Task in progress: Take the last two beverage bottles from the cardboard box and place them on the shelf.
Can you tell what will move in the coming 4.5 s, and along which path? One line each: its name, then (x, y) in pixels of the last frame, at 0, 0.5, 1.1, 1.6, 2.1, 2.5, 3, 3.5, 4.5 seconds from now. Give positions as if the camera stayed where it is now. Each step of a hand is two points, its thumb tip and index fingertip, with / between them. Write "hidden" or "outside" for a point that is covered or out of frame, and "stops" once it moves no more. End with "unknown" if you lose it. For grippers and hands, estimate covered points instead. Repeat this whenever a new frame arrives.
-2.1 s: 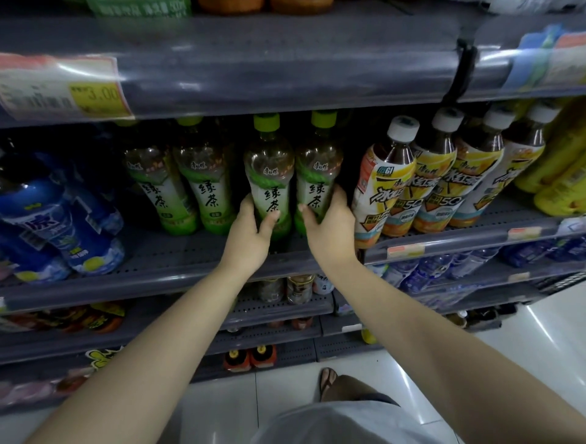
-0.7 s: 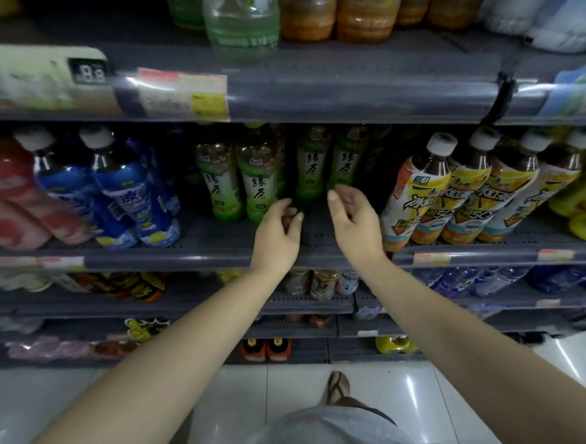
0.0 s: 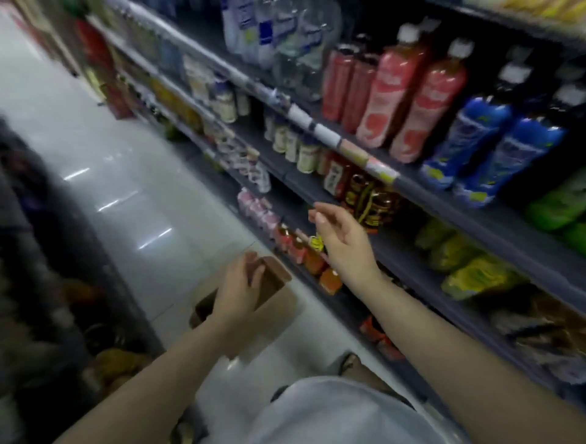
green tea bottle with green cap: hidden hidden (218, 331) (218, 331) (221, 332) (221, 331) (207, 298) (209, 269) outside
green tea bottle with green cap: hidden hidden (208, 319) (208, 319) (211, 322) (215, 314) (212, 281) (230, 247) outside
left hand: (259, 268)/(258, 258) (201, 276)/(193, 273) (188, 305)/(179, 305) (214, 326)/(208, 333) (223, 328)/(207, 330) (222, 326)/(215, 324) (214, 291)/(206, 288) (206, 257)/(202, 249) outside
right hand: (314, 215)/(311, 205) (226, 211)/(221, 204) (190, 253)/(187, 249) (201, 303)/(197, 297) (212, 327)/(200, 319) (215, 316)/(205, 312) (216, 280)/(210, 276) (235, 242)/(228, 235) outside

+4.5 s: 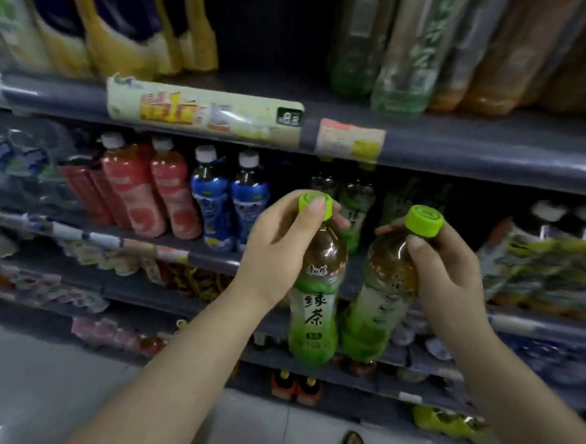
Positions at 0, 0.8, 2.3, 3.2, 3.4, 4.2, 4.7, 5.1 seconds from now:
green tea bottle with green cap: (316, 282) (423, 225) (410, 230) stops
green tea bottle with green cap: (386, 288) (456, 233) (449, 241) (445, 241) (445, 240) stops
green tea bottle with green cap: (322, 183) (322, 183) (322, 183) (322, 183) (322, 183) (322, 183) (320, 204) (320, 206)
left hand: (318, 198)/(336, 212) (427, 179)/(438, 182) (416, 243)/(392, 200) (400, 253)/(386, 224) (400, 253)/(389, 226) (334, 246)/(324, 227) (327, 224)/(309, 207) (327, 225)/(310, 209)
right hand: (407, 237)/(392, 227) (463, 204)/(463, 197) (433, 245)/(477, 217) (420, 264)/(444, 254) (419, 264)/(442, 255) (365, 276)/(384, 254) (337, 223)/(361, 218) (340, 223)/(359, 221)

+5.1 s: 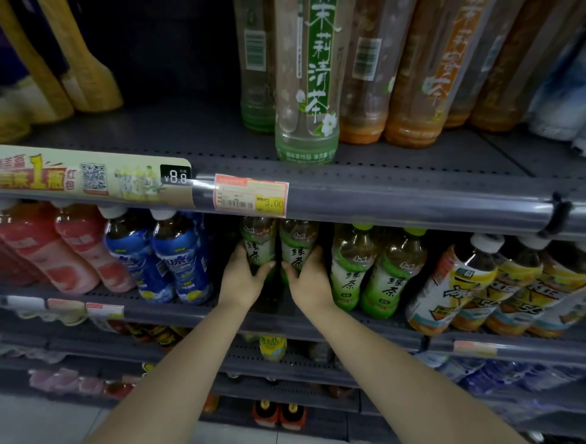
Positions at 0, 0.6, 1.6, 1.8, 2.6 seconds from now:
green tea bottle with green cap: (259, 244) (259, 256) (260, 264) stops
green tea bottle with green cap: (298, 246) (302, 261) (304, 267) stops
left hand: (272, 261)/(254, 245) (274, 286)/(254, 265) (317, 323)/(306, 296) (359, 312)/(329, 272) (356, 293)/(339, 279)
right hand: (284, 259)/(306, 253) (287, 286)/(309, 274) (353, 329)/(371, 302) (379, 306)/(414, 282) (379, 297)/(394, 283)

